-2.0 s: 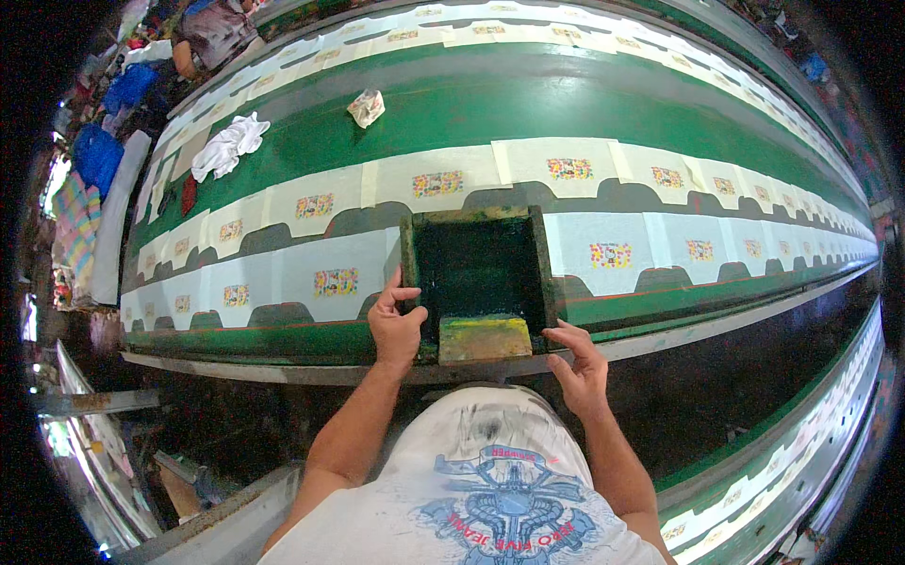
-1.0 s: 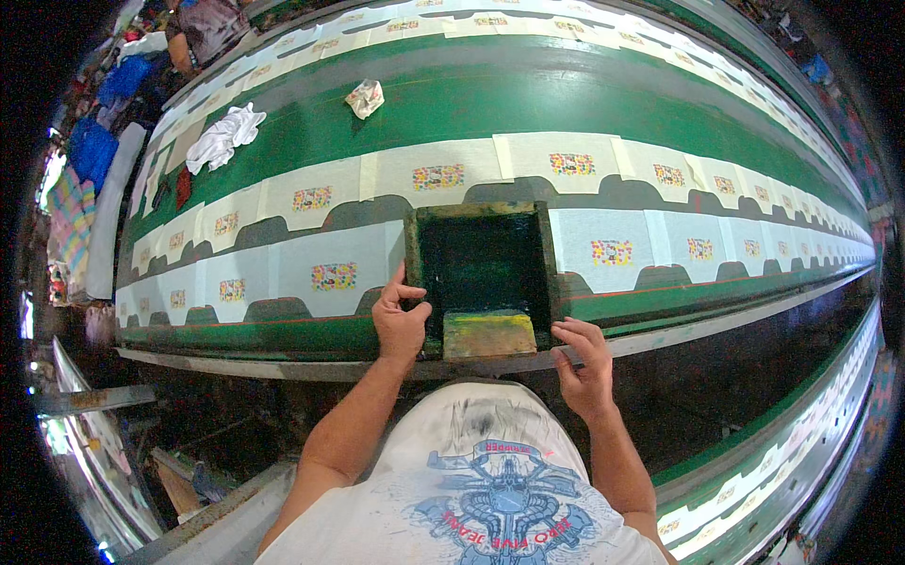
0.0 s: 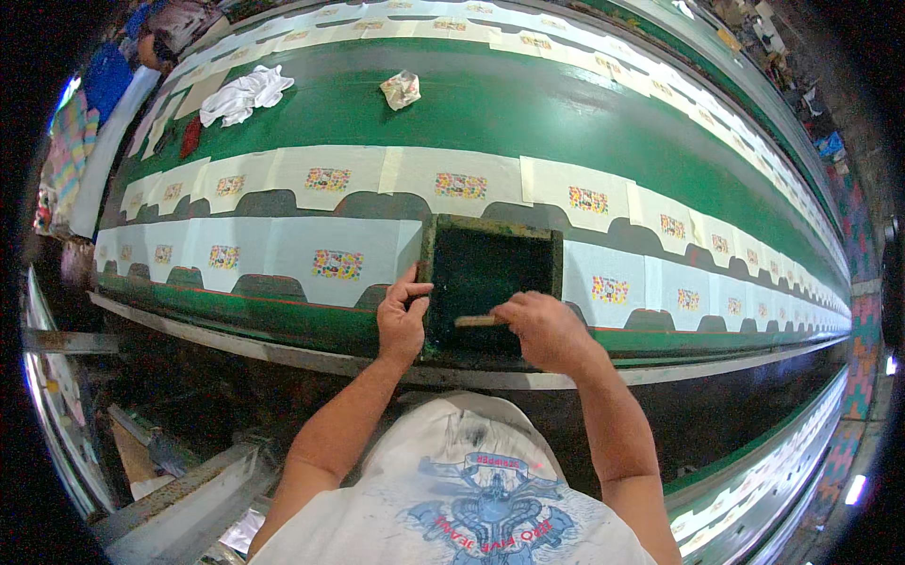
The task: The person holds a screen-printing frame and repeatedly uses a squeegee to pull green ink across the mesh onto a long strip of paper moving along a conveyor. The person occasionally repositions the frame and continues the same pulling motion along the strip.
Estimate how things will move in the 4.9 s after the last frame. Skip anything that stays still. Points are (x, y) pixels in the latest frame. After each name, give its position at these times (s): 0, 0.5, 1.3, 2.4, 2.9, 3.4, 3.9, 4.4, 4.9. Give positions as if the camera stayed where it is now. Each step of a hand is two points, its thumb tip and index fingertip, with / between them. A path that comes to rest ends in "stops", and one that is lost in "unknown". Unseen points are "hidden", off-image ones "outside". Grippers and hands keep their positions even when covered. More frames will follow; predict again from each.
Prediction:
wooden screen-printing frame: (491, 291) (489, 294) (487, 296) (599, 304) (602, 306) (583, 301) (602, 304) stops
yellow-stained wooden squeegee: (498, 319) (499, 260) (484, 350) (592, 352) (595, 353) (608, 354) (611, 348) (619, 264) (612, 294)
left hand: (426, 300)/(428, 293) (426, 305)/(429, 300) (423, 310)/(427, 285) (537, 317)/(538, 299) (542, 317)/(543, 305) (536, 316)/(537, 307) (551, 320)/(552, 318) (557, 324)/(558, 323) (555, 325)/(559, 312)
right hand: (519, 329)/(499, 312) (516, 271)/(495, 251) (497, 376)/(496, 348) (637, 374)/(647, 352) (641, 374)/(649, 352) (620, 385)/(626, 363) (624, 363)/(614, 344) (634, 274)/(619, 257) (627, 310)/(610, 287)

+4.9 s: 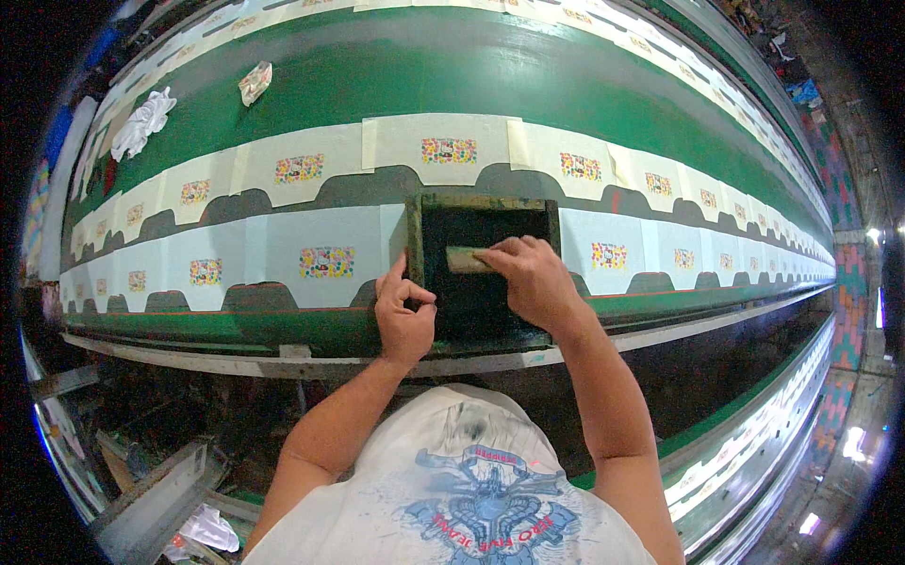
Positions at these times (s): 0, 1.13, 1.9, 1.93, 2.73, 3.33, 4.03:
wooden screen-printing frame: (486, 274) (560, 268) (604, 275) (604, 275) (609, 265) (604, 268) (590, 268)
yellow-stained wooden squeegee: (489, 260) (562, 326) (604, 325) (604, 324) (622, 312) (615, 244) (604, 240)
left hand: (426, 303)/(426, 288) (498, 295)/(503, 277) (543, 297)/(543, 286) (543, 297)/(543, 287) (562, 289)/(564, 276) (555, 278)/(559, 270) (536, 285)/(543, 276)
right hand: (511, 277)/(481, 252) (607, 335)/(613, 313) (647, 342)/(654, 323) (648, 342)/(654, 323) (638, 328)/(627, 310) (634, 253)/(620, 238) (620, 252)/(606, 235)

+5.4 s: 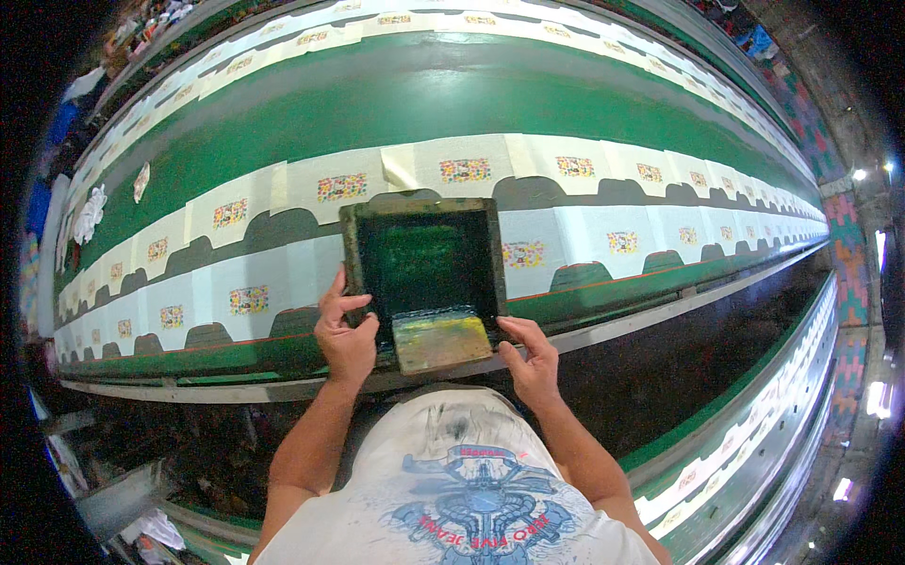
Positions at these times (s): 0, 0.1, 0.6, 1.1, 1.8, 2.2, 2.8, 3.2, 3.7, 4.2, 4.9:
wooden screen-printing frame: (424, 282) (456, 276) (512, 272) (518, 273) (513, 272) (511, 271) (517, 270) (521, 267) (522, 272) (537, 267) (617, 257)
yellow-stained wooden squeegee: (441, 342) (473, 333) (524, 325) (529, 326) (539, 318) (537, 301) (521, 222) (529, 278) (537, 322) (548, 322) (626, 300)
left hand: (371, 316)/(367, 299) (401, 309)/(398, 292) (453, 306)/(446, 293) (457, 306)/(454, 298) (460, 305)/(458, 302) (458, 297)/(456, 290) (459, 292)/(458, 277) (463, 292)/(460, 269) (471, 298)/(464, 267) (482, 298)/(485, 275) (570, 285)/(568, 268)
right hand: (499, 346)/(502, 322) (527, 337)/(529, 316) (579, 334)/(582, 313) (587, 333)/(589, 314) (560, 342)/(548, 324) (564, 300)/(543, 292) (546, 236)/(522, 219) (555, 286)/(530, 272) (550, 346)/(536, 322) (589, 332)/(596, 307) (662, 312)/(668, 293)

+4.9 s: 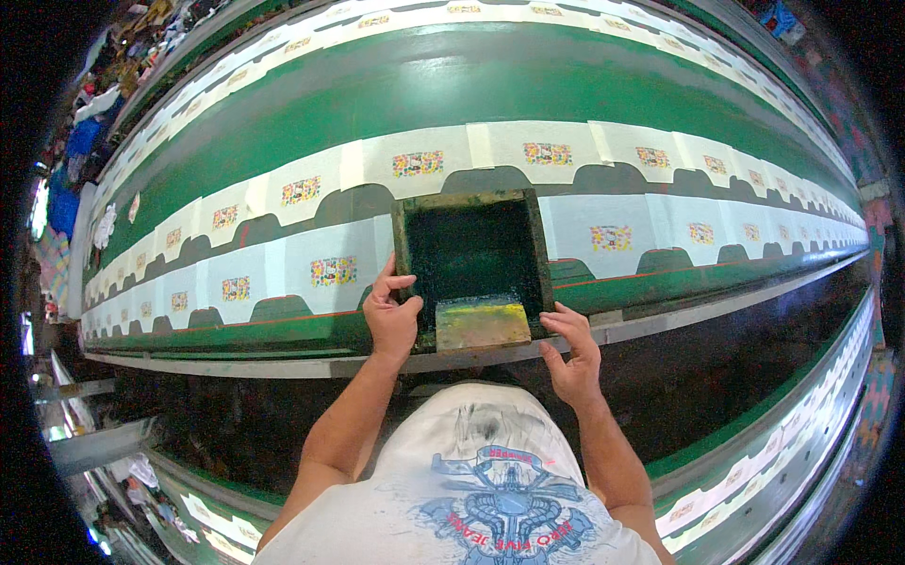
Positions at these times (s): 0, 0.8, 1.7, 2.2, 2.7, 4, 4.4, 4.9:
wooden screen-printing frame: (474, 270) (478, 272) (474, 268) (474, 269) (479, 263) (603, 257) stops
yellow-stained wooden squeegee: (482, 325) (484, 326) (479, 317) (468, 223) (479, 297) (611, 309) (615, 308) (626, 305)
left hand: (418, 302)/(412, 282) (424, 302)/(422, 294) (407, 293)/(404, 274) (411, 290)/(410, 272) (418, 287)/(418, 275) (549, 285)/(552, 268) (552, 287)/(552, 275) (561, 286)/(563, 278)
right hand: (539, 346)/(544, 322) (517, 362)/(510, 338) (512, 326)/(486, 311) (501, 232)/(473, 217) (505, 313)/(479, 294) (653, 314)/(659, 293) (661, 315)/(665, 295) (649, 329)/(649, 308)

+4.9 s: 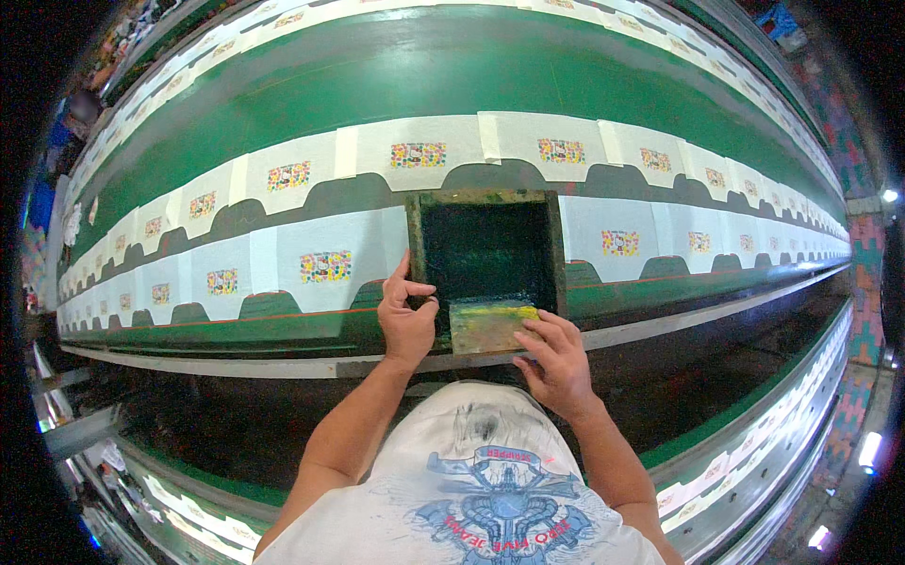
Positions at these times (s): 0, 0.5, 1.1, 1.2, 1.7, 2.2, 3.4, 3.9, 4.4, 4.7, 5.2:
wooden screen-printing frame: (486, 270) (490, 267) (481, 263) (480, 262) (481, 264) (487, 265) (541, 260) (609, 258) (611, 256) stops
yellow-stained wooden squeegee: (493, 329) (493, 305) (495, 296) (500, 308) (481, 222) (488, 235) (553, 319) (621, 308) (621, 307) (627, 308) (623, 297)
left hand: (430, 301)/(428, 293) (430, 288)/(428, 269) (416, 283)/(418, 268) (414, 283)/(418, 271) (414, 284)/(419, 277) (424, 288)/(429, 278) (480, 289)/(483, 271) (557, 282)/(559, 265) (553, 281)/(557, 267) (556, 282)/(559, 268) (555, 269)/(556, 254)
right hand: (525, 356)/(520, 335) (527, 319)/(503, 297) (518, 307)/(496, 290) (525, 314)/(500, 299) (505, 227)/(478, 214) (513, 250)/(486, 230) (601, 321)/(608, 297) (655, 318)/(663, 298) (659, 317)/(664, 299) (658, 324)/(665, 305) (636, 313)/(625, 298)

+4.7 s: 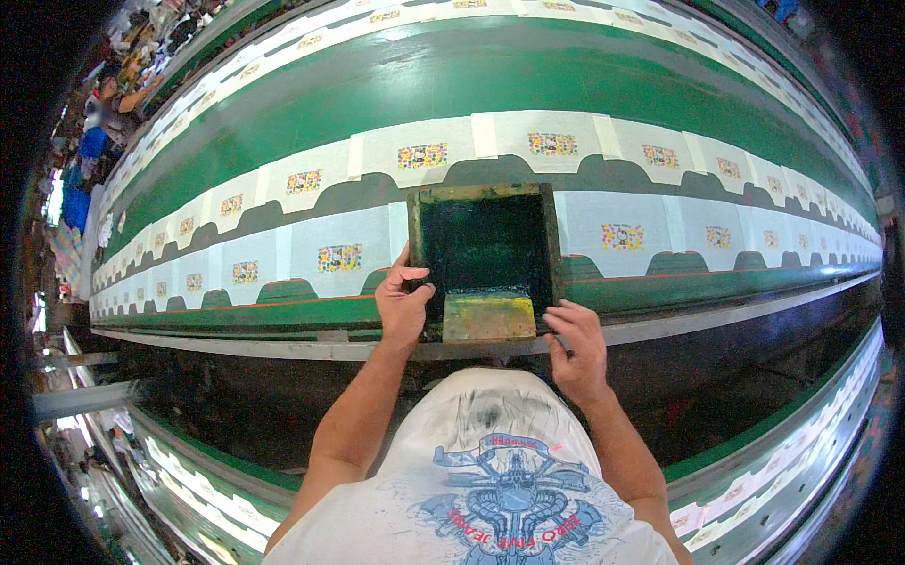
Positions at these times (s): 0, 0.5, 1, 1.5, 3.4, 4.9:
wooden screen-printing frame: (485, 263) (486, 257) (490, 257) (490, 258) (619, 258) (615, 252)
yellow-stained wooden squeegee: (489, 318) (482, 306) (491, 212) (492, 230) (624, 311) (623, 212)
left hand: (429, 288)/(425, 274) (424, 275)/(423, 260) (430, 272)/(430, 257) (433, 276)/(431, 266) (563, 283)/(564, 271) (561, 265)/(557, 248)
right hand: (542, 341)/(543, 317) (504, 325)/(483, 306) (514, 223)/(489, 208) (516, 239)/(492, 223) (668, 324)/(676, 302) (645, 223)/(626, 205)

